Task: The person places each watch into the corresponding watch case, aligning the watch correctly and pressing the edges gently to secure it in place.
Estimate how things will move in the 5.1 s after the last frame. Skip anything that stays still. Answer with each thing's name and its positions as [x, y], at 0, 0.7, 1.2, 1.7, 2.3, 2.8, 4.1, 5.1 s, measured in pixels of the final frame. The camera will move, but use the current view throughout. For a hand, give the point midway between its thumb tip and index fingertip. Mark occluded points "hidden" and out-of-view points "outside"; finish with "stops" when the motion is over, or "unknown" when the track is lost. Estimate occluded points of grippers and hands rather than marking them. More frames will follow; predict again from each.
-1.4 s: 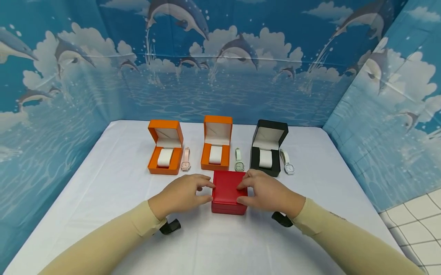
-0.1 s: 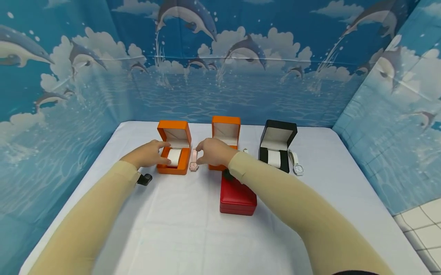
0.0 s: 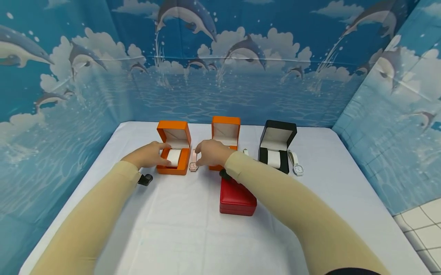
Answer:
pink wristwatch: [194, 164] [194, 164] [194, 164] [192, 166] [192, 166] [191, 166] [193, 162] [204, 148]
right hand: [202, 159] [203, 159] [206, 165] [203, 167] [201, 166] [200, 167] [201, 160] [212, 150]

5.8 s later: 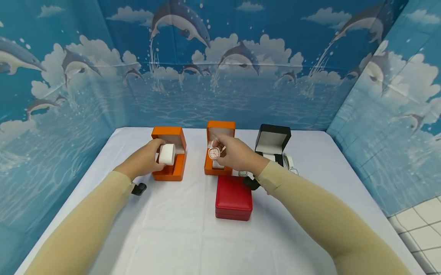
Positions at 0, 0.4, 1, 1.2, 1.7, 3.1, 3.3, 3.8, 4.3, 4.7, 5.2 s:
pink wristwatch: [214, 153] [222, 152] [228, 152] stops
white watch cushion: [167, 154] [175, 152] [201, 152] [207, 152] [214, 153] [219, 154] stops
left hand: [172, 155] [181, 153] [207, 151] [212, 152] [219, 152] [224, 154] stops
right hand: [221, 155] [228, 154] [234, 153] stops

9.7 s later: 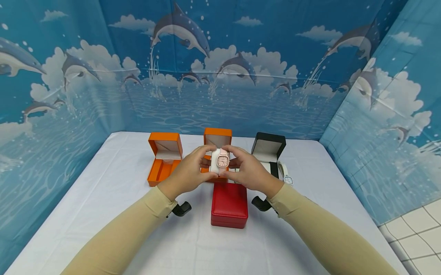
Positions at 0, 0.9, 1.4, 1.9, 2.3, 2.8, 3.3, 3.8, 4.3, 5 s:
pink wristwatch: [223, 162] [221, 162] [220, 163] [220, 163] [220, 163] [220, 162] [219, 162] [219, 162] [213, 160] [188, 156]
white watch cushion: [219, 162] [219, 162] [219, 163] [219, 163] [219, 163] [219, 162] [218, 162] [218, 162] [212, 161] [188, 157]
left hand: [224, 161] [225, 162] [224, 162] [224, 163] [224, 162] [224, 163] [223, 162] [223, 163] [217, 160] [193, 156]
right hand: [226, 161] [225, 161] [224, 162] [225, 163] [225, 163] [224, 163] [223, 163] [223, 163] [220, 160] [200, 158]

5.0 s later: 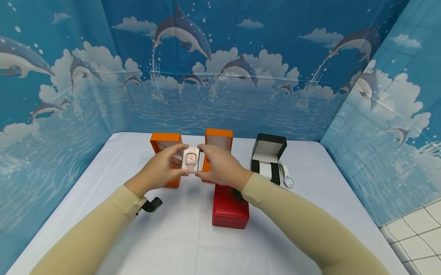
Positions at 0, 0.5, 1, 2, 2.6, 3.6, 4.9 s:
pink wristwatch: [191, 159] [168, 160] [165, 166] [166, 170] [166, 170] stops
white watch cushion: [191, 160] [169, 161] [165, 169] [165, 173] stops
left hand: [196, 159] [175, 161] [172, 167] [172, 170] [172, 172] stops
right hand: [202, 161] [180, 163] [178, 175] [179, 177] [178, 179] [182, 180] [182, 179]

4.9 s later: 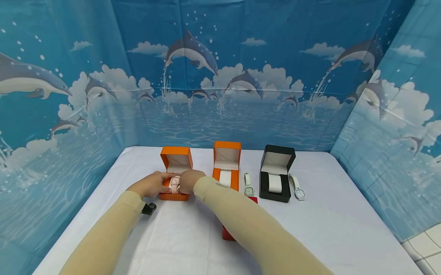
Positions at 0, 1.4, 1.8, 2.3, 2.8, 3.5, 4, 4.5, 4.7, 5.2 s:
left hand: [181, 183] [178, 179] [169, 156] [173, 147] [171, 150] [171, 153] [172, 157] [171, 161] [171, 163] [171, 166]
right hand: [191, 188] [192, 186] [192, 159] [193, 150] [193, 152] [191, 155] [189, 158] [188, 163] [188, 165] [188, 170]

